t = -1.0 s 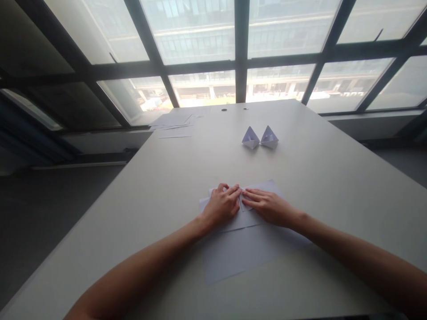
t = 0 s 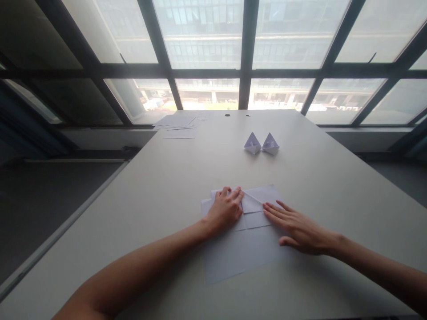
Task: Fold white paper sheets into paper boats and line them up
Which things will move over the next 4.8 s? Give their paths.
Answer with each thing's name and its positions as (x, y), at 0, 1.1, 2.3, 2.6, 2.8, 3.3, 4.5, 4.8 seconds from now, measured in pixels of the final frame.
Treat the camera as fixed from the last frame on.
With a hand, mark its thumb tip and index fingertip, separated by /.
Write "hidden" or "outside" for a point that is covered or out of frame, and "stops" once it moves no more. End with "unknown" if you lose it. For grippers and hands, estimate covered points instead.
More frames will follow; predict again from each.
left hand: (240, 207)/(244, 193) (238, 207)/(244, 194) (240, 203)/(245, 191) (240, 204)/(244, 190) (240, 204)/(244, 190) (239, 204)/(244, 191) (231, 190)/(231, 187) (234, 199)/(241, 189)
right hand: (278, 245)/(264, 210) (257, 215)/(255, 190) (238, 223)/(239, 194) (245, 227)/(244, 196) (265, 244)/(260, 207) (248, 206)/(240, 197) stops

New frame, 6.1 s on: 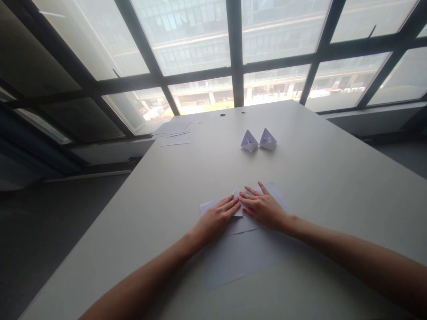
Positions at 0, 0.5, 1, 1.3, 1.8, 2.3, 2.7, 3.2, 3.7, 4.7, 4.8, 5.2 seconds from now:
left hand: (230, 215)/(244, 204) (237, 217)/(245, 204) stops
right hand: (244, 208)/(237, 201) (245, 208)/(237, 201) (245, 208)/(237, 199) (246, 208)/(236, 201) (247, 209)/(236, 202) (248, 211)/(236, 207) (247, 211)/(236, 208) (245, 213)/(235, 206) (247, 204)/(235, 200) (245, 200)/(237, 189) stops

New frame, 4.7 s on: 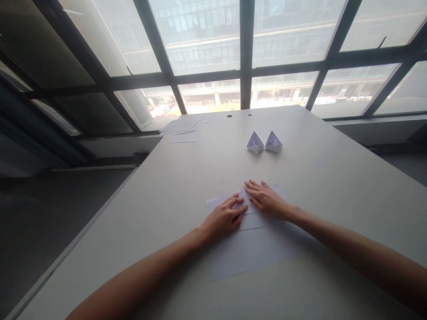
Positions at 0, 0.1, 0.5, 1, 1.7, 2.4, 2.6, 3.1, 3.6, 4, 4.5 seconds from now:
left hand: (241, 216)/(250, 210) (241, 216)/(250, 210) (241, 216)/(250, 210) (242, 215)/(252, 208) (239, 201)/(247, 197) (216, 238)/(228, 215) (213, 218)/(225, 204) (246, 207)/(251, 209) (248, 207)/(248, 211) (247, 207)/(249, 212) (241, 193)/(241, 186)
right hand: (251, 198)/(243, 188) (251, 201)/(242, 189) (252, 201)/(243, 189) (250, 201)/(243, 189) (250, 202)/(241, 196) (252, 202)/(242, 196) (252, 202)/(242, 196) (251, 202)/(240, 192) (251, 207)/(244, 188) (275, 208)/(268, 198) (248, 194)/(252, 195)

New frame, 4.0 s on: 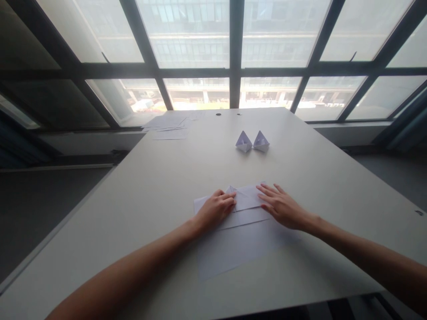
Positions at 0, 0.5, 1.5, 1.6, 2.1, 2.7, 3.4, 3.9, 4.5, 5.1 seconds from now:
white paper sheet with folded corners: (237, 208) (234, 209) (228, 176) (226, 173) (237, 177) stops
left hand: (234, 205)/(236, 210) (229, 191)/(229, 185) (219, 168)/(219, 169) (216, 168)/(216, 169) (227, 178)/(227, 179) stops
right hand: (261, 205)/(254, 196) (236, 192)/(239, 193) (253, 155)/(241, 164) (245, 164)/(236, 168) (238, 179)/(236, 178) (238, 181)/(236, 180) (239, 179)/(237, 180) (239, 178)/(237, 179) (239, 179)/(237, 180) (239, 182)/(236, 181)

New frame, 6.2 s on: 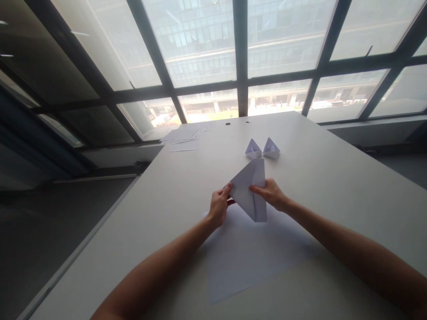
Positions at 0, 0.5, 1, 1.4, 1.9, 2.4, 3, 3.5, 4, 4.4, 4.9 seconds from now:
white paper sheet with folded corners: (250, 188) (251, 188) (252, 187) (252, 188) (251, 187) (252, 186) (252, 197) (248, 208) (251, 202) (253, 184) (252, 181)
left hand: (231, 185)/(237, 190) (221, 180)/(235, 184) (231, 185)/(236, 186) (232, 185)/(236, 187) (230, 185)/(234, 187) (226, 182)/(230, 193) (239, 194)/(243, 204) (239, 193)/(243, 198) (239, 190)/(245, 200) (240, 189)/(244, 195) (246, 193)/(250, 200)
right hand: (250, 187)/(249, 189) (251, 186)/(250, 188) (251, 186)/(251, 187) (251, 186)/(250, 188) (250, 186)/(250, 188) (252, 186)/(252, 187) (251, 196)/(250, 196) (249, 208)/(246, 207) (251, 202)/(249, 202) (253, 183)/(254, 186) (253, 180)/(254, 185)

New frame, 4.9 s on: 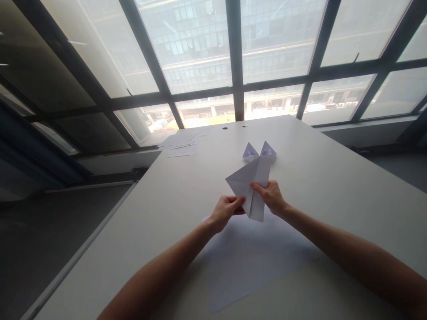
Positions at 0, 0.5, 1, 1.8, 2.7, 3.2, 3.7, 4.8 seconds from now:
white paper sheet with folded corners: (250, 185) (248, 187) (253, 184) (254, 183) (250, 188) (251, 186) (251, 185) (240, 186)
left hand: (245, 197)/(249, 204) (245, 194)/(247, 196) (253, 203)/(252, 206) (244, 199)/(248, 191) (234, 187)/(236, 198) (247, 198)/(248, 212) (247, 201)/(251, 209) (237, 191)/(238, 194)
right hand: (251, 184)/(253, 189) (249, 186)/(249, 191) (253, 181)/(252, 185) (254, 180)/(253, 182) (250, 185)/(251, 189) (252, 183)/(252, 187) (252, 183)/(250, 185) (252, 183)/(251, 177)

